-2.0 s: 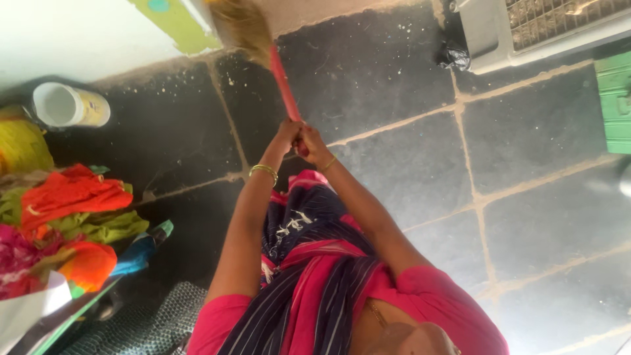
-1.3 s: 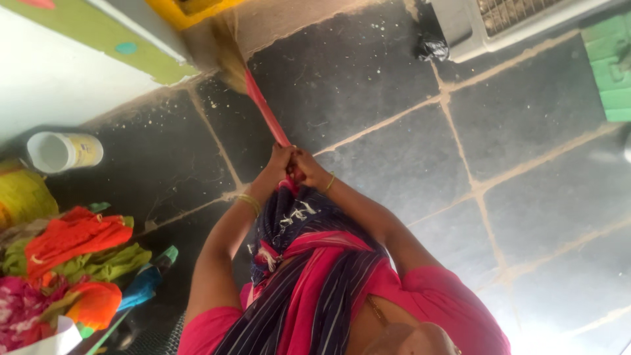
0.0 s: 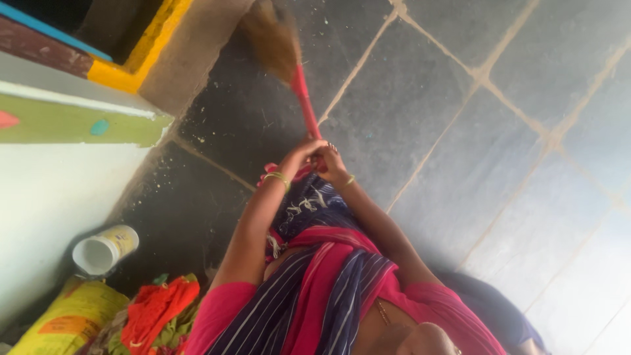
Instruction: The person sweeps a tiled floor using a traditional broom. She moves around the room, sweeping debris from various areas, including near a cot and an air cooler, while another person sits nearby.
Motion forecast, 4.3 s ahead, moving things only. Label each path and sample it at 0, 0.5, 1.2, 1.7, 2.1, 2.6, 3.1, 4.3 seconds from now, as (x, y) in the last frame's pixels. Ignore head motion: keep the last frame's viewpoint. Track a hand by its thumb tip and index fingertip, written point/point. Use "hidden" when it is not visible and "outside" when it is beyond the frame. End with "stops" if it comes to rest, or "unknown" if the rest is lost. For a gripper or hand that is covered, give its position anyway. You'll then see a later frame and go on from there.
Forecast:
grass broom with pink handle: (299, 79) (300, 72) (362, 116) (316, 156) (361, 186) (420, 125) (379, 125) outside
left hand: (326, 141)/(320, 129) (329, 172)/(318, 157) (378, 187)/(365, 172) (376, 216)/(366, 210) (411, 230)/(410, 238) (418, 215)/(409, 197) (404, 193)/(390, 180) (362, 60)/(350, 48)
right hand: (316, 145)/(313, 146) (315, 197)/(315, 191) (367, 192)/(362, 196) (377, 242)/(368, 234) (408, 244)/(405, 242) (403, 232)/(410, 217) (402, 206)/(400, 197) (348, 65)/(347, 67)

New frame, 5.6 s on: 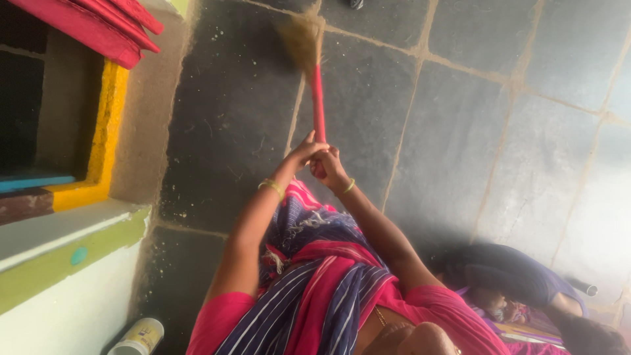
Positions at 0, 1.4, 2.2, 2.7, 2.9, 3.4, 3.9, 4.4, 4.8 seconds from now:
grass broom with pink handle: (315, 77) (293, 205) (297, 236) (214, 344) (217, 342) (248, 266) outside (354, 210) (343, 211)
left hand: (327, 145)/(320, 133) (364, 251)/(362, 246) (347, 273)/(348, 273) (296, 317)/(281, 321) (285, 311)/(277, 301) (309, 298)/(292, 287) (320, 311)/(327, 309) (400, 253)/(385, 240) (400, 246)/(381, 238)
right hand: (315, 153)/(315, 150) (374, 279)/(370, 253) (344, 299)/(343, 278) (303, 343)/(291, 332) (293, 327)/(282, 322) (300, 315)/(299, 317) outside/(323, 353) (399, 280)/(399, 261) (415, 283)/(402, 271)

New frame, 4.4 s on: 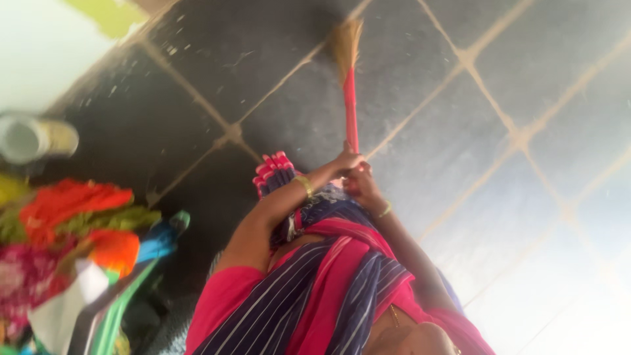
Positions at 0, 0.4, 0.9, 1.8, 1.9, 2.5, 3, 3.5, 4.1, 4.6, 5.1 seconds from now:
grass broom with pink handle: (349, 84) (341, 71) (427, 115) (415, 75) (447, 76) outside (470, 12) outside outside outside outside
left hand: (363, 156)/(355, 142) (366, 152)/(352, 139) (424, 180)/(413, 173) (424, 145)/(415, 146) (440, 143)/(430, 141) (435, 78)/(426, 63) (449, 85)/(438, 82) (457, 61)/(456, 47) (498, 58)/(481, 59) (516, 40)/(514, 28) (499, 8)/(479, 4)
right hand: (350, 172)/(359, 162) (365, 175)/(359, 162) (409, 181)/(410, 179) (418, 144)/(414, 141) (430, 141)/(428, 136) (441, 76)/(444, 64) (436, 80)/(434, 79) (456, 51)/(470, 49) (487, 49)/(486, 49) (514, 31)/(523, 36) outside

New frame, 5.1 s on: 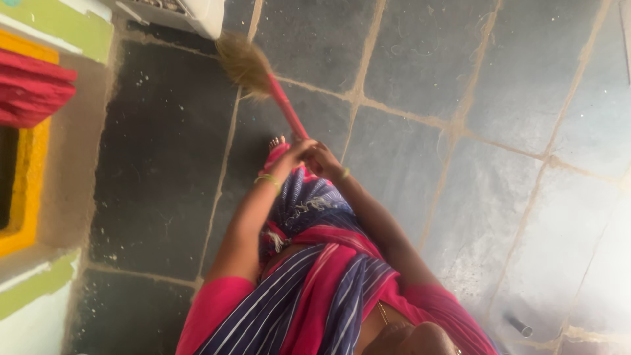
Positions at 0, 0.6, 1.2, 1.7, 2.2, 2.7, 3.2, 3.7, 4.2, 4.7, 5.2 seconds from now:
grass broom with pink handle: (275, 89) (330, 24) (283, 20) (342, 5) (308, 73) (411, 60) (349, 117) (463, 110) (337, 46) outside outside
left hand: (315, 144)/(302, 136) (322, 132)/(318, 111) (314, 87)/(301, 73) (330, 113)/(323, 91) (340, 139)/(326, 126) (387, 153)/(376, 131) (382, 183)/(380, 189) (416, 182)/(406, 158) (367, 122)/(342, 107) (377, 80)/(366, 63) (317, 2)/outside
right hand: (306, 151)/(304, 154) (304, 141)/(321, 128) (296, 92)/(297, 93) (309, 116)/(321, 110) (327, 141)/(327, 142) (372, 158)/(385, 155) (373, 186)/(371, 185) (405, 182)/(416, 179) (366, 128)/(364, 124) (359, 79)/(370, 77) (312, 7)/(309, 3)

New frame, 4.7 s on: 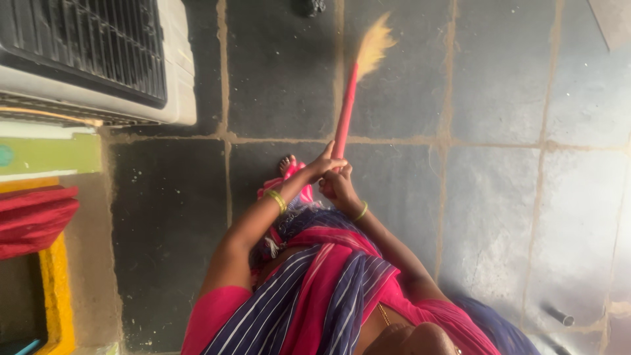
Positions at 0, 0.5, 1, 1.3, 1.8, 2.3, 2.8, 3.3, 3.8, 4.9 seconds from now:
grass broom with pink handle: (352, 84) (213, 50) (305, 12) (359, 22) (285, 56) (428, 71) (377, 99) (486, 125) (438, 143) (424, 82)
crumpled black plastic bag: (312, 7) (312, 7) (375, 6) (418, 6) hidden hidden hidden hidden hidden hidden
left hand: (344, 162)/(331, 141) (270, 106)/(253, 96) (321, 73)/(311, 61) (328, 101)/(326, 86) (322, 123)/(315, 119) (395, 144)/(389, 125) (387, 174)/(364, 161) (445, 188)/(434, 167) (435, 232)/(428, 237) (526, 234)/(536, 222)
right hand: (326, 173)/(336, 165) (265, 117)/(262, 112) (312, 78)/(310, 76) (314, 100)/(321, 97) (314, 130)/(312, 126) (383, 144)/(389, 143) (394, 179)/(391, 176) (446, 189)/(449, 183) (451, 241)/(446, 231) (422, 174)/(421, 163)

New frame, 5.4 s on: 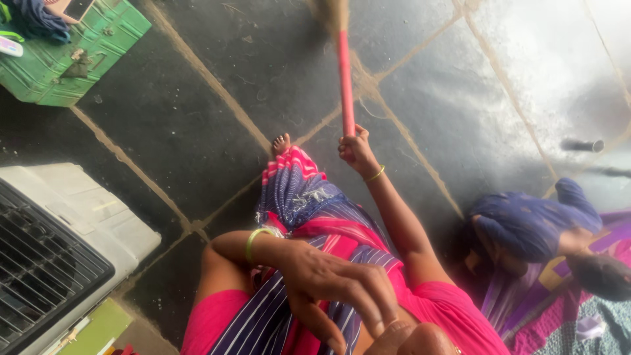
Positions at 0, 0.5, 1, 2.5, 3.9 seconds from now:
grass broom with pink handle: (342, 44) (208, 28) (258, 31) outside outside
left hand: outside/(377, 335) (279, 119)/(272, 120) (310, 100)/(303, 100) (319, 23)/(307, 9) outside
right hand: (342, 141)/(351, 126) (279, 141)/(281, 120) (293, 109)/(293, 103) (299, 25)/(316, 16) outside

